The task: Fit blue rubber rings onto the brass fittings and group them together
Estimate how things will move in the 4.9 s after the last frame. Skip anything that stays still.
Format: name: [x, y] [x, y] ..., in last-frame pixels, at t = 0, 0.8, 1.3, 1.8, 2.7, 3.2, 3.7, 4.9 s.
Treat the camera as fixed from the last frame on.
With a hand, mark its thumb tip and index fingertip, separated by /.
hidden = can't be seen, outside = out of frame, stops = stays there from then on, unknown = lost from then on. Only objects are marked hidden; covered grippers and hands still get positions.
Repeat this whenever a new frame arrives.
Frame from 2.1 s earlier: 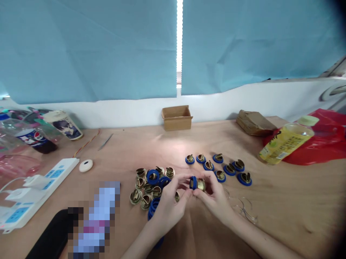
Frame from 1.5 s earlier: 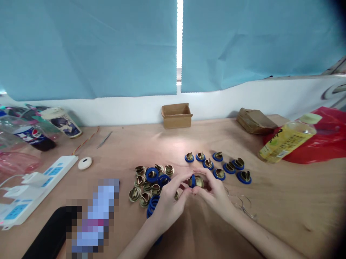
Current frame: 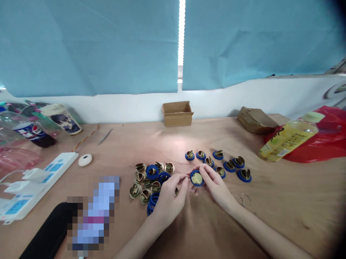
brass fitting: [197, 178] [196, 182] [194, 179] [194, 181] [193, 184] stops
left hand: [187, 179]/[192, 178] [190, 183]/[195, 193] [189, 180]/[192, 191] [189, 183]/[192, 192] [188, 186]/[191, 192] [188, 187]/[190, 193] [188, 187]/[190, 194] [189, 188]/[191, 197]
right hand: [198, 168]/[193, 171] [197, 172]/[186, 176] [197, 187]/[187, 171] [198, 188]/[186, 173] [197, 190]/[187, 178] [196, 191]/[191, 176] [198, 192]/[193, 176] [201, 193]/[194, 175]

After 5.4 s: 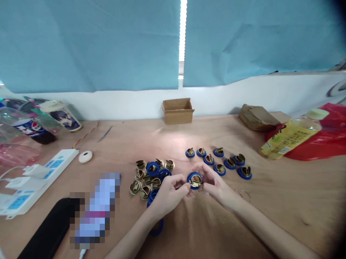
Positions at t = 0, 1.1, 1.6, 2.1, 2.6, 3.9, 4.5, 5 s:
brass fitting: [195, 181] [197, 179] [196, 180] [195, 180] [195, 181] [193, 181] [192, 177] [189, 173]
blue rubber ring: [195, 179] [196, 179] [195, 180] [195, 180] [195, 181] [193, 181] [191, 173] [190, 175]
left hand: [189, 185]/[192, 195] [191, 180]/[191, 193] [190, 179]/[189, 192] [188, 178]/[190, 193] [190, 177]/[196, 178] [187, 176]/[189, 183] [185, 174]/[188, 175] [192, 180]/[191, 174]
right hand: [200, 189]/[195, 173] [199, 186]/[195, 174] [197, 189]/[194, 174] [198, 187]/[191, 173] [201, 184]/[189, 172] [197, 180]/[185, 172] [196, 175]/[191, 170] [199, 174]/[191, 172]

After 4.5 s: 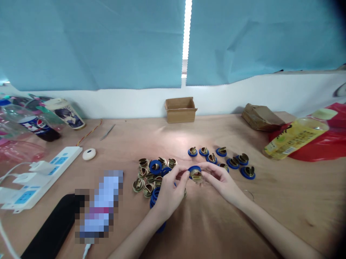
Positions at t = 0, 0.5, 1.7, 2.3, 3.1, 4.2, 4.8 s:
blue rubber ring: [195, 171] [193, 173] [190, 175] [191, 176] stops
left hand: [188, 173]/[192, 173] [195, 179]/[194, 173] [196, 180]/[190, 168] [197, 182]/[191, 169] stops
right hand: [200, 173]/[195, 169] [202, 172]/[195, 170] [227, 181]/[227, 182] [223, 179]/[225, 184] [213, 184]/[217, 189] [220, 177]/[221, 182] [210, 190]/[210, 194]

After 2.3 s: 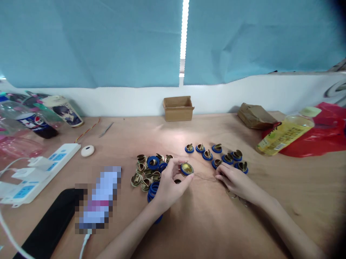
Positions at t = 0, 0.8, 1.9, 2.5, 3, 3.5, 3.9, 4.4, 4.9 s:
brass fitting: [187, 168] [187, 168] [187, 169] [187, 170] [187, 169] [188, 169] [188, 169] [188, 171] [192, 177]
blue rubber ring: [186, 170] [186, 171] [186, 171] [186, 172] [186, 172] [186, 171] [186, 169] [187, 172] [190, 178]
thin wire retaining ring: hidden hidden [203, 190] [203, 190] hidden hidden hidden [198, 172] [195, 176]
left hand: [192, 176]/[187, 164] [192, 176]/[186, 165] [192, 176]/[186, 167] [192, 177]/[187, 167] [192, 176]/[187, 166] [192, 177]/[187, 166] [192, 177]/[185, 162] [191, 178]/[188, 163] [192, 182]/[193, 169]
right hand: [217, 174]/[219, 179] [208, 178]/[212, 183] [214, 172]/[215, 176] [205, 184]/[205, 188] [201, 189]/[210, 189] [200, 190]/[206, 188] [202, 190]/[209, 193] [198, 167]/[202, 175] [195, 174]/[201, 180]

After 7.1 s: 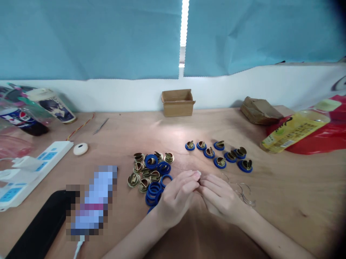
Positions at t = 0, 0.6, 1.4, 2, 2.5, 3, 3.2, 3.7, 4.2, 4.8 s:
brass fitting: hidden [192, 180] [195, 178] [198, 181] [194, 181] [197, 174] [195, 177] [198, 156] [199, 154] [200, 151]
blue rubber ring: hidden [189, 182] [198, 177] [198, 182] [193, 184] [194, 176] [194, 180] [196, 159] [195, 158] [200, 153]
left hand: [193, 188]/[203, 186] [191, 184]/[194, 172] [199, 186]/[199, 172] [203, 190]/[201, 174] [197, 185]/[196, 178] [199, 183]/[194, 168] [201, 189]/[194, 175] [195, 185]/[195, 184] [193, 182]/[194, 185] [166, 165]/[167, 165]
right hand: [204, 190]/[196, 198] [199, 190]/[191, 185] [201, 173]/[199, 170] [201, 173]/[200, 181] [198, 175]/[202, 179] [201, 169]/[203, 176] [198, 173]/[207, 182] [201, 158]/[200, 161] [196, 162]/[191, 159] [190, 172]/[185, 171]

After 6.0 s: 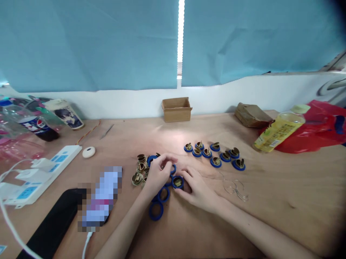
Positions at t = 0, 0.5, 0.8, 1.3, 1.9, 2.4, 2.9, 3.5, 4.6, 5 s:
blue rubber ring: [178, 183] [186, 179] [188, 172] [191, 166] [190, 167] stops
brass fitting: [178, 183] [185, 179] [188, 172] [192, 167] [191, 168] [193, 170] [192, 170] [192, 169] [191, 172] [191, 173]
left hand: [171, 162]/[176, 162] [185, 180]/[181, 181] [186, 172]/[188, 177] [183, 166]/[187, 165] [188, 172]/[191, 164] [191, 178]/[194, 166] [191, 179]/[195, 166] [188, 168]/[193, 163] [186, 168]/[190, 171] [186, 168]/[191, 169]
right hand: [177, 189]/[174, 178] [186, 185]/[184, 178] [188, 178]/[184, 170] [190, 176]/[190, 162] [192, 174]/[187, 160] [196, 175]/[186, 163] [194, 176]/[186, 162] [197, 168]/[188, 161] [196, 170]/[187, 165] [197, 170]/[189, 166]

